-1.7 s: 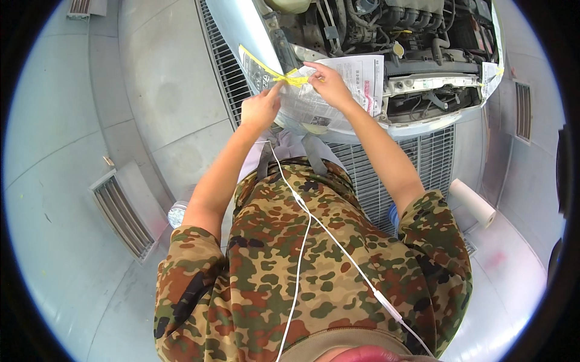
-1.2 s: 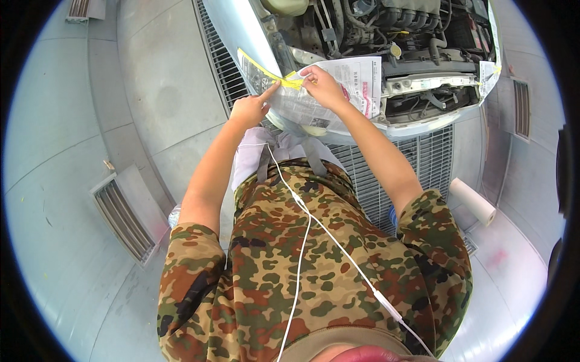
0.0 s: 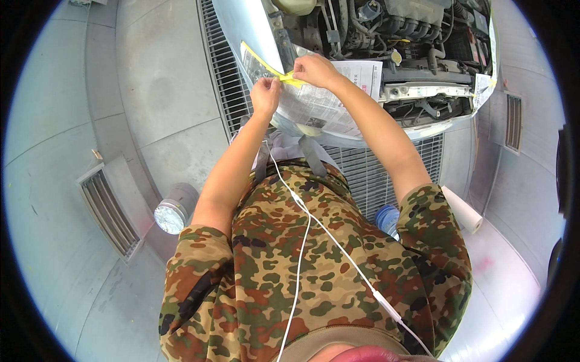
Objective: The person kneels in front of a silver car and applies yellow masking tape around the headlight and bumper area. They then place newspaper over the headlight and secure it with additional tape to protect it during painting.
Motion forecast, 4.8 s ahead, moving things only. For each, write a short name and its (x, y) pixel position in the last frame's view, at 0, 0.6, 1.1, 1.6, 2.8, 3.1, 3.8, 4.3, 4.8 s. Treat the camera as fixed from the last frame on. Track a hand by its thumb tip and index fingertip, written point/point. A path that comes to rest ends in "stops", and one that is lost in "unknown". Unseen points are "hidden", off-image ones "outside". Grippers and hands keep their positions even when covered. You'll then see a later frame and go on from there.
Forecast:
left hand: (277, 79)/(276, 85) (283, 79)/(278, 82) (282, 80)/(278, 81) (282, 81)/(280, 82) (281, 78)/(279, 80) (281, 79)/(278, 81) (277, 84)/(268, 86) (295, 100)/(285, 75) (313, 95)/(284, 76)
right hand: (295, 77)/(298, 74) (291, 73)/(293, 70) (290, 75)/(290, 72) (289, 72)/(289, 69) (288, 73)/(290, 70) (287, 73)/(289, 69) (286, 75)/(289, 72) (287, 69)/(287, 70) (284, 71)/(282, 67)

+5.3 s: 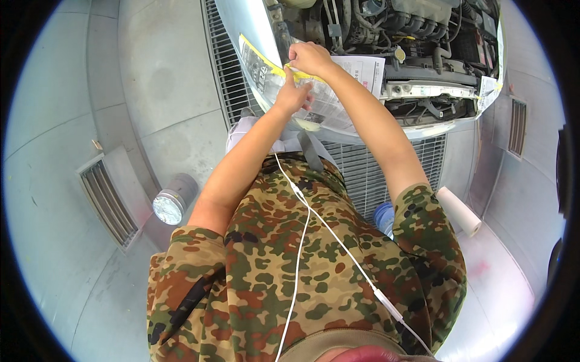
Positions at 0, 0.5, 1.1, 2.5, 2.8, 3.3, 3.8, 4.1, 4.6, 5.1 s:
yellow masking tape roll: hidden hidden hidden (311, 121) (264, 109) (228, 96) (224, 109) (235, 107) (235, 120) (226, 185)
left hand: (312, 85)/(280, 70) (306, 94)/(283, 64) (301, 96)/(289, 64) (271, 104)/(277, 77) (240, 109)/(245, 98) (221, 96)/(227, 95) (220, 106)/(227, 105) (229, 105)/(234, 103) (234, 121)/(238, 117) (206, 134)/(209, 129)
right hand: (293, 63)/(294, 58) (293, 65)/(295, 62) (297, 62)/(301, 61) (311, 100)/(308, 98) (272, 90)/(270, 88) (236, 92)/(232, 89) (228, 110)/(231, 103) (226, 112)/(233, 104) (234, 122)/(232, 126) (223, 182)/(221, 190)

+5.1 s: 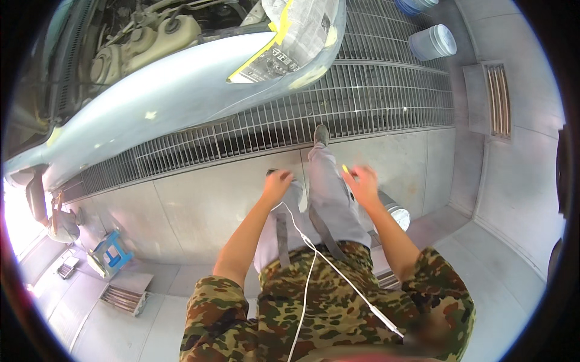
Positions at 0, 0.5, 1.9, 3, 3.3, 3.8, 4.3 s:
yellow masking tape roll: (347, 172) (375, 257) (278, 54) (257, 70) (256, 68) (261, 66) (252, 53)
left hand: (291, 177)/(288, 172) (269, 219)/(266, 227) (248, 60)/(258, 49) (244, 75)/(241, 66) (249, 71)/(246, 65) (249, 68)/(245, 66) (235, 54)/(232, 53)
right hand: (342, 174)/(350, 178) (367, 260)/(371, 263) (280, 56)/(269, 57) (256, 79)/(262, 74) (257, 78)/(262, 72) (256, 73)/(263, 67) (249, 54)/(256, 51)

